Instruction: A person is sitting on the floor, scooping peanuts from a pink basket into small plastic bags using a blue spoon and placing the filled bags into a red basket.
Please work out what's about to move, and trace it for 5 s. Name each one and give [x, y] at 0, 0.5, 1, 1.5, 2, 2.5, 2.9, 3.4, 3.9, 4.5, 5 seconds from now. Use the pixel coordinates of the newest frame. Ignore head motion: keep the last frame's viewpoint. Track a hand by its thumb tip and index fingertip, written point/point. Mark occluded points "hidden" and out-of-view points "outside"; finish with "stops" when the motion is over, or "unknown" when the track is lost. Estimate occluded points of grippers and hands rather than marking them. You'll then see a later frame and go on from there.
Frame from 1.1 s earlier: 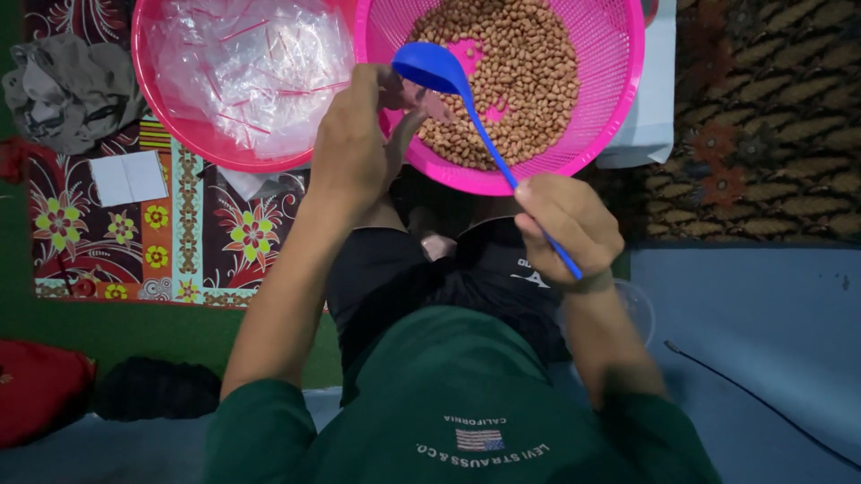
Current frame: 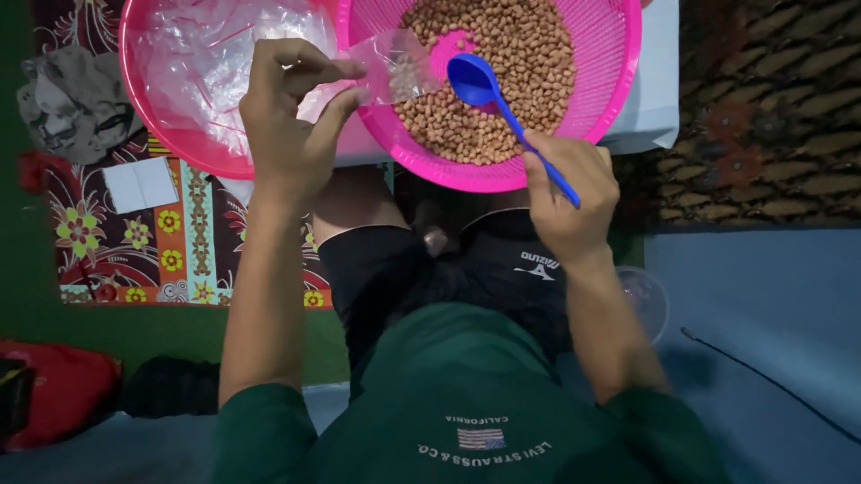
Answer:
blue plastic spoon: [510, 118] [510, 123] [519, 132] [532, 126] [498, 130] [655, 278] [555, 238] [541, 254] [553, 247] [561, 220] [536, 226]
small plastic bag with peanuts: [393, 70] [399, 88] [401, 93] [402, 99] [422, 100] [433, 132] [487, 197] [495, 201] [502, 204] hidden hidden
left hand: [360, 94]/[317, 65] [382, 110]/[368, 82] [385, 114]/[377, 85] [393, 117]/[386, 85] [424, 114]/[400, 74] [436, 140]/[429, 138] [483, 226]/[486, 206] [481, 229]/[485, 230] [474, 229]/[477, 228] outside [317, 75]/[291, 31]
right hand: [526, 155]/[527, 137] [526, 160]/[527, 145] [545, 160]/[544, 145] [561, 156]/[564, 138] [531, 196]/[536, 180] [732, 317]/[690, 290] [496, 214]/[496, 214] [489, 226]/[492, 226] [495, 226]/[496, 226] [510, 223]/[515, 199] [496, 235]/[496, 221]

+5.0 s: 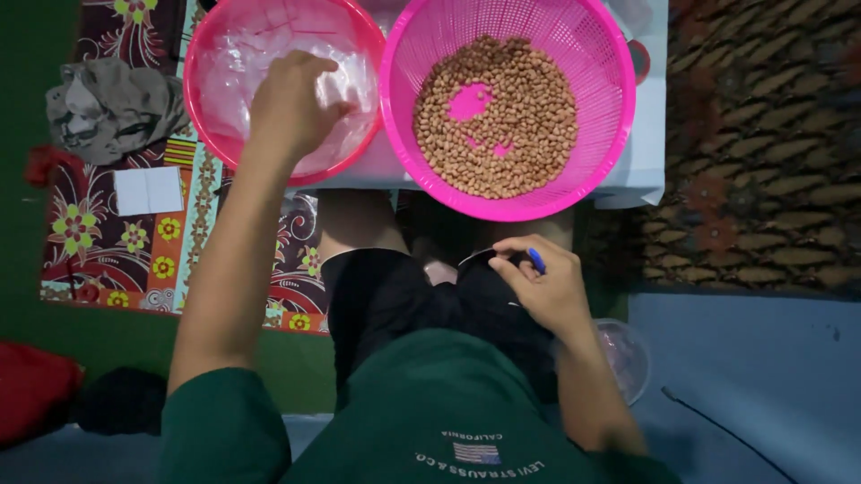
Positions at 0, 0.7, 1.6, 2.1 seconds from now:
blue plastic spoon: [534, 259] [515, 266] [504, 268] [500, 271]
empty clear zip bag: hidden hidden [280, 82] [263, 83]
left hand: [348, 110]/[332, 71] [337, 79]/[336, 79] [262, 76]/[270, 65] [257, 83]/[234, 69]
right hand: [497, 265]/[498, 251] [484, 275]/[483, 261] [474, 281]/[471, 268] [468, 284]/[465, 273]

